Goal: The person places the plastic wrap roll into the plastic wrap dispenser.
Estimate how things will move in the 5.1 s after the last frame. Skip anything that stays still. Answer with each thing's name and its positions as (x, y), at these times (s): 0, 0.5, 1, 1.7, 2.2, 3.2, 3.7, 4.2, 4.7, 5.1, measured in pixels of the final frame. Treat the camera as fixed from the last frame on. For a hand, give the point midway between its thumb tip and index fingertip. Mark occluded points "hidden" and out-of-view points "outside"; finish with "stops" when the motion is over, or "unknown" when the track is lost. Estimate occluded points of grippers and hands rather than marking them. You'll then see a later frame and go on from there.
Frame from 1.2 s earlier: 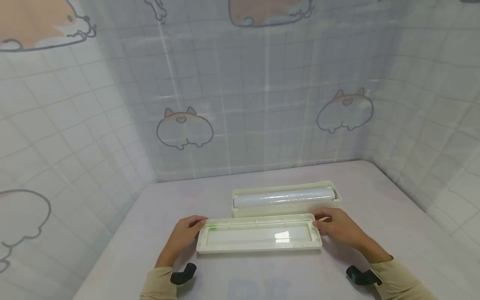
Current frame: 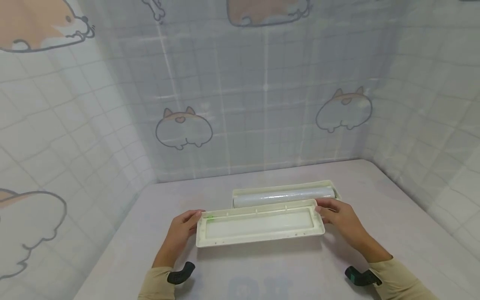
white dispenser lid with green label: (260, 223) (262, 219) (271, 210) (270, 196) (272, 192) (280, 180) (282, 179) (280, 180) (283, 183) (284, 186)
left hand: (196, 213) (197, 207) (204, 202) (205, 195) (206, 190) (216, 180) (218, 180) (217, 184) (220, 186) (224, 191)
right hand: (310, 207) (313, 202) (323, 192) (321, 175) (324, 174) (333, 169) (335, 168) (336, 171) (335, 179) (336, 183)

